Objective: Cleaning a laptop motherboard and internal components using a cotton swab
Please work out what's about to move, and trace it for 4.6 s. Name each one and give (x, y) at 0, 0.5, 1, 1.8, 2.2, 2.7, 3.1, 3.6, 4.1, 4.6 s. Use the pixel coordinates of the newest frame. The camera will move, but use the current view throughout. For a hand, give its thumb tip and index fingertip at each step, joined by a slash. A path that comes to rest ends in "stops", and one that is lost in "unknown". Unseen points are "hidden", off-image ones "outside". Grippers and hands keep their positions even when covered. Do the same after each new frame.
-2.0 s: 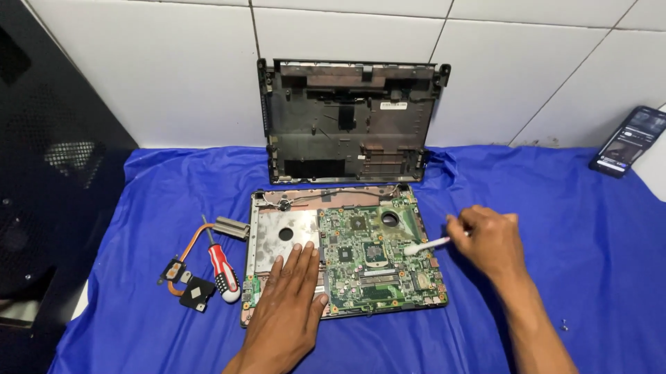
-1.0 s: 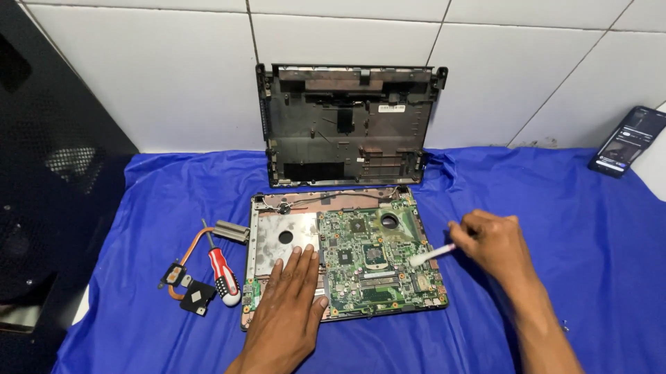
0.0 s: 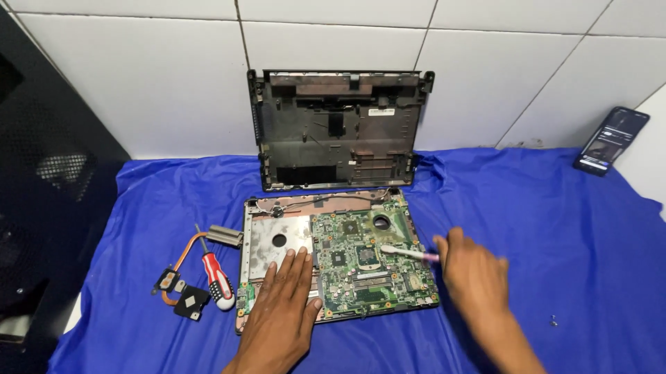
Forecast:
white and pink toothbrush: (415, 255) (415, 278) (406, 279) (421, 256) (424, 251) (423, 264) (424, 266) (422, 269) (445, 258) (451, 264)
right hand: (434, 244)/(451, 253) (442, 338)/(423, 287) (410, 320)/(407, 288) (435, 248)/(438, 249) (429, 222)/(448, 236) (429, 231)/(449, 243) (426, 233)/(444, 239) (430, 233)/(452, 243) (457, 226)/(472, 240) (463, 228)/(479, 242)

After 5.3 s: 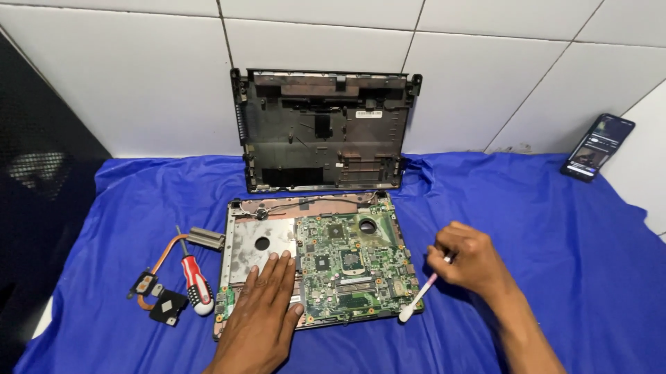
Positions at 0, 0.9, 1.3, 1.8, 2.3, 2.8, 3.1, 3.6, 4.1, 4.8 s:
white and pink toothbrush: (425, 289) (438, 288) (411, 292) (377, 299) (357, 296) (348, 290) (351, 282) (353, 264) (348, 274) (343, 243)
right hand: (435, 245)/(452, 259) (449, 238)/(467, 258) (422, 244)/(445, 261) (388, 253)/(411, 266) (374, 253)/(395, 270) (366, 262)/(385, 274) (371, 253)/(390, 267) (378, 243)/(390, 263) (377, 248)/(390, 263) (362, 257)/(359, 241)

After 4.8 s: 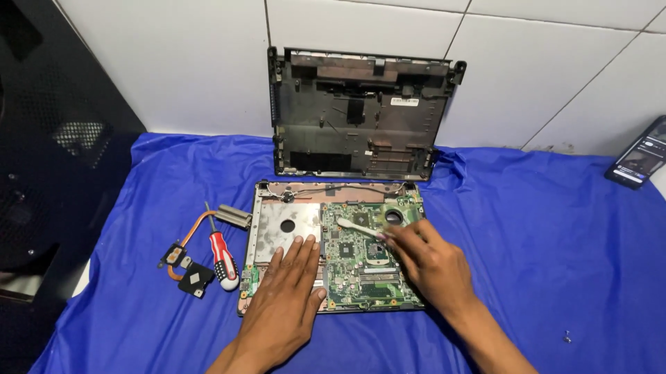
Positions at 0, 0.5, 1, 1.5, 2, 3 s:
white and pink toothbrush: (368, 232) (362, 218) (363, 213) (368, 203) (357, 210) (372, 213)
right hand: (387, 248)/(385, 231) (375, 241)/(375, 230) (386, 243)/(376, 222) (377, 218)/(380, 210) (362, 226)/(371, 220) (394, 240)/(392, 226)

